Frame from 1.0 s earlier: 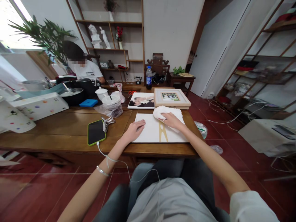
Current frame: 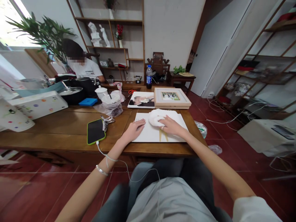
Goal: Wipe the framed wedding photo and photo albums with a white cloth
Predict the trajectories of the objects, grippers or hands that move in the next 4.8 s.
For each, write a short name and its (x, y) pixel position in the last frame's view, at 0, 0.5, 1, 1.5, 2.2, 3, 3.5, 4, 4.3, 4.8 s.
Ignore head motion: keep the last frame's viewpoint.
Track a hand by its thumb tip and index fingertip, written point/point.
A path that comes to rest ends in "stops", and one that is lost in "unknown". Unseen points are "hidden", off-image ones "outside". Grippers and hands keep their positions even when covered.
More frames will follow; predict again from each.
white fluffy cloth: (164, 118) (163, 125) (161, 126) (161, 115) (162, 125) (161, 138) (160, 115) (156, 135) (168, 118) (151, 115)
left hand: (145, 126)/(147, 124) (145, 126)/(148, 123) (146, 126)/(148, 123) (145, 126)/(147, 123) (144, 125)/(147, 123) (140, 126)/(146, 122) (140, 122)/(144, 116) (144, 124)/(146, 121) (146, 127)/(147, 124) (145, 127)/(147, 124)
right hand: (163, 126)/(155, 124) (157, 137)/(151, 134) (161, 138)/(152, 135) (156, 123)/(150, 120) (159, 133)/(152, 130) (157, 155)/(149, 151) (154, 122)/(148, 119) (167, 143)/(161, 148) (170, 121)/(166, 122) (153, 116)/(149, 116)

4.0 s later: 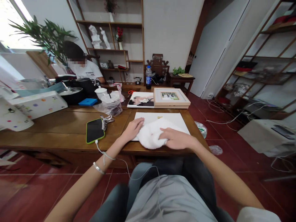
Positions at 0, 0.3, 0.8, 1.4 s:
white fluffy cloth: (155, 133) (167, 117) (150, 114) (183, 118)
right hand: (166, 141)/(160, 147) (169, 120)/(165, 121) (152, 115)/(148, 115) (182, 122)/(177, 122)

